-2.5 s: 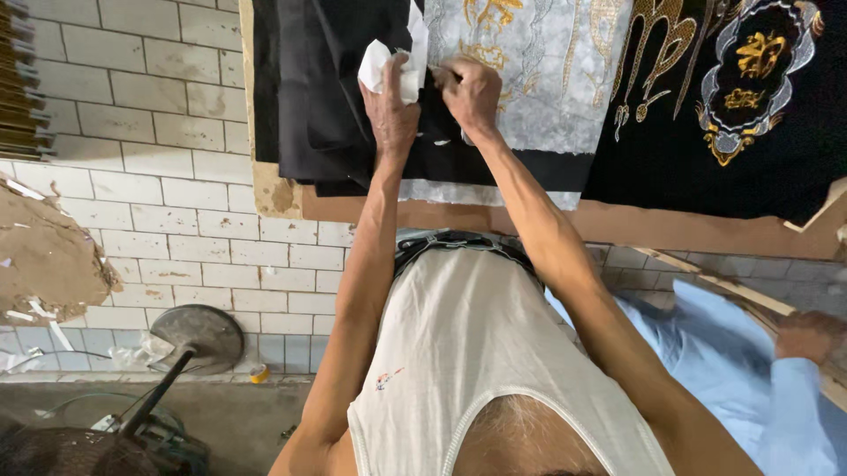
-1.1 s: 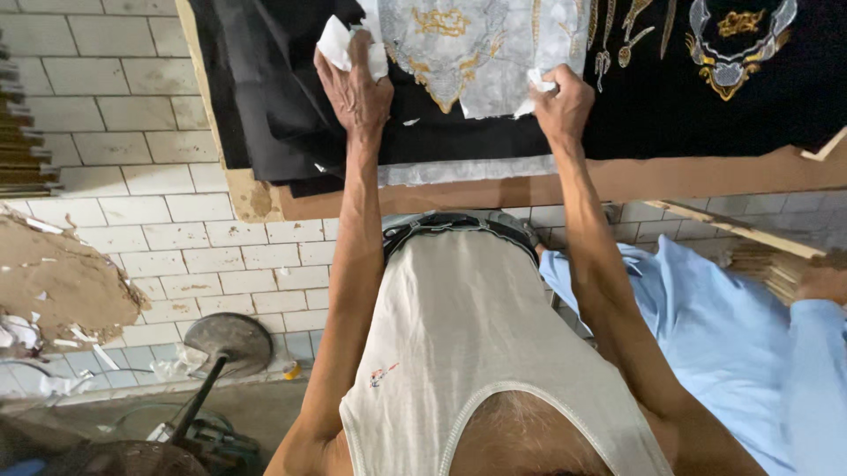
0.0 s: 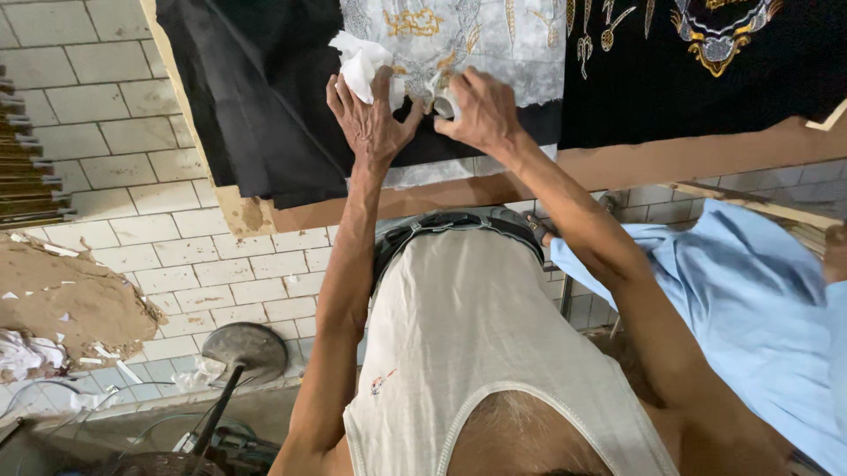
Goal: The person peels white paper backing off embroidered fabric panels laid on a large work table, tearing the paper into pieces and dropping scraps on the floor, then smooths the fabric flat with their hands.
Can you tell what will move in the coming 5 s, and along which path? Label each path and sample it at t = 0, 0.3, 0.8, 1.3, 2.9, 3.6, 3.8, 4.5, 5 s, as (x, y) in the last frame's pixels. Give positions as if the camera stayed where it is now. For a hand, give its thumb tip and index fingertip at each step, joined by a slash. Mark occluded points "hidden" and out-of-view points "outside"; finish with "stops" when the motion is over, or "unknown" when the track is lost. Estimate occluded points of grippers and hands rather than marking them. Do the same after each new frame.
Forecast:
crumpled white paper wad: (367, 66) (363, 58) (363, 64) (363, 69) outside (487, 51) (484, 102) (475, 94) (481, 102)
torn white paper strip: (441, 95) (473, 59) (472, 63) (538, 50) (553, 121) (650, 129) hidden hidden hidden
left hand: (425, 91)/(385, 55) (425, 87)/(389, 51) (418, 92)/(385, 59) (416, 87)/(385, 59) outside (514, 56)/(504, 14) (517, 141)/(504, 73) (487, 119)/(506, 78) (493, 126)/(508, 85)
right hand: (438, 115)/(452, 86) (477, 43)/(485, 47) (456, 77)/(479, 53) (558, 33)/(572, 42) (557, 119)/(568, 107) (666, 109)/(652, 109) (531, 85)/(506, 76) (512, 41)/(510, 17) outside

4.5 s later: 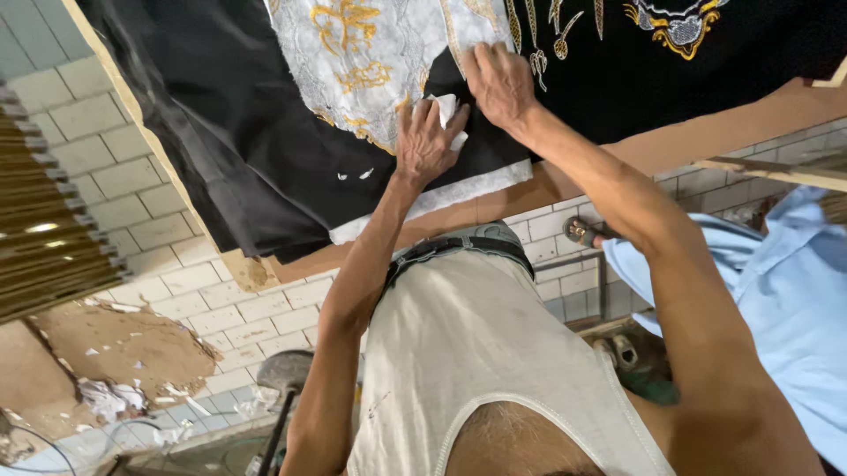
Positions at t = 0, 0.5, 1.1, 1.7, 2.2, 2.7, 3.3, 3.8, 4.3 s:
crumpled white paper wad: (446, 119) (454, 125) (445, 126) (475, 58) (479, 63) (471, 35) (423, 139) (448, 133) (452, 137)
torn white paper scrap: hidden (595, 3) (528, 75) (521, 88) (644, 156) (754, 216) (456, 174) hidden hidden
left hand: (463, 139)/(472, 98) (470, 145)/(475, 105) (462, 148)/(467, 107) (487, 82)/(508, 21) (487, 78)/(511, 24) (479, 69)/(504, 14) (437, 160)/(443, 137) (459, 151)/(458, 116) (462, 162)/(466, 118)
right hand: (472, 61)/(465, 40) outside (524, 69)/(524, 66) (514, 59)/(507, 48) (524, 146)/(522, 143) (758, 203)/(743, 202) (476, 157)/(463, 137) unknown

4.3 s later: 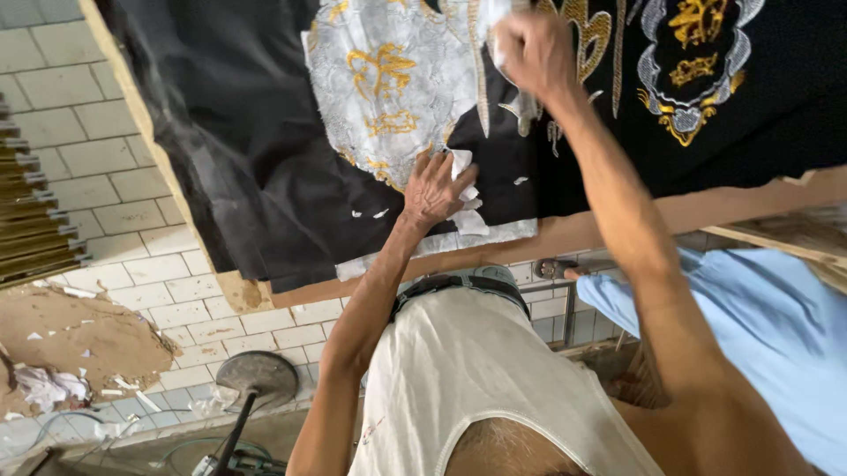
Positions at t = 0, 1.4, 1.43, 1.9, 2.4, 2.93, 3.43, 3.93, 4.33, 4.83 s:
crumpled white paper wad: (461, 176) (457, 178) (455, 177) (450, 179) (441, 171) (498, 189) (501, 195) (475, 196) (484, 228) hidden
torn white paper scrap: (499, 33) (518, 3) (513, 31) (500, 38) (497, 5) hidden hidden hidden hidden hidden
left hand: (467, 200)/(476, 161) (459, 196)/(461, 151) (460, 194)/(461, 149) (453, 188)/(456, 162) (451, 173)/(444, 150) (501, 200)/(500, 165) (499, 208)/(493, 159) (493, 202)/(503, 160) (489, 270)/(504, 200) (418, 250)/(428, 216)
right hand: (500, 46)/(489, 48) (534, 13)/(539, 9) (526, 34)/(531, 28) (474, 43)/(485, 43) (487, 42)/(483, 32) (519, 174)/(504, 157) (509, 163)/(494, 158) (482, 165)/(462, 150) (478, 194)/(463, 190) (549, 291)/(552, 282)

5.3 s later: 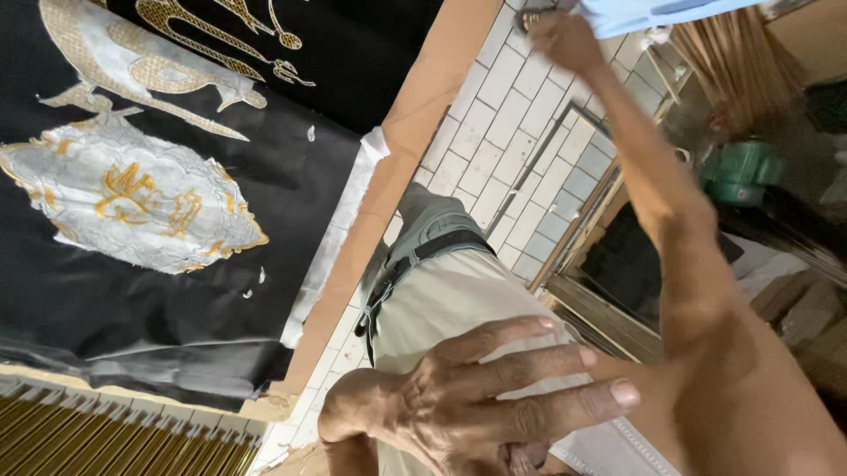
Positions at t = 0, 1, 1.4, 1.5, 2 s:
black embroidered fabric panel: (146, 212) (269, 236) (285, 24) outside outside
left hand: (559, 457)/(557, 444) (275, 324)/(237, 327) (278, 315)/(239, 317) (278, 315)/(239, 318) (278, 301)/(226, 296)
right hand: (523, 29)/(523, 29) (285, 284)/(257, 294) outside outside outside

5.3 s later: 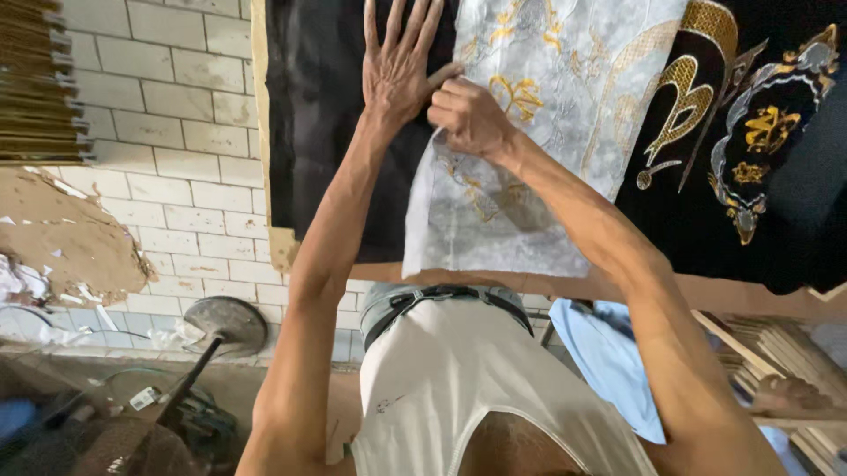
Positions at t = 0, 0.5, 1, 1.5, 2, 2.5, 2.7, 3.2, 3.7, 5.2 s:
white paper backing sheet: (529, 139) (524, 160) (524, 170) (529, 177) (531, 192) (532, 193) (529, 191) (517, 183) (522, 188) (499, 160)
torn white paper piece: hidden hidden hidden hidden (474, 213) (447, 206) (440, 200) (545, 222) (516, 218) (547, 299)
left hand: (470, 52)/outside (453, 87)/(424, 26) unknown
right hand: (444, 127)/(448, 126) (430, 151)/(425, 148) (447, 199)/(445, 180) (504, 208)/(494, 209) (466, 217)/(483, 186) (445, 207)/(442, 202) (436, 207)/(448, 202) (566, 179)/(572, 170) (511, 216)/(518, 203) (549, 303)/(549, 285)

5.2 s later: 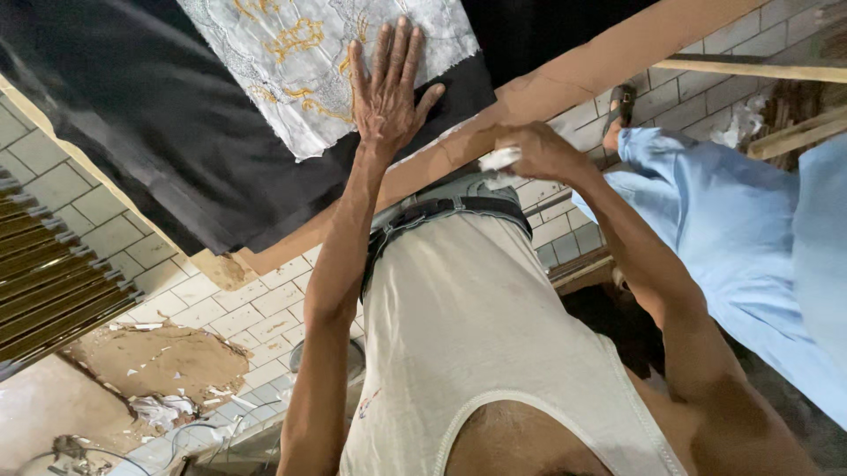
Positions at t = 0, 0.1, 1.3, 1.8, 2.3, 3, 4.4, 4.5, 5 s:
white paper backing sheet: (331, 59) (331, 59) (331, 59) (329, 23) outside outside outside outside (359, 0)
torn white paper piece: (500, 161) (515, 159) (224, 59) hidden hidden (209, 107) (189, 46) (184, 42) (173, 7)
left hand: (448, 83)/(418, 24) (447, 90)/(416, 28) (207, 36)/(185, 15) unknown
right hand: (505, 164)/(492, 146) (514, 165)/(509, 146) (319, 44)/(295, 7) unknown

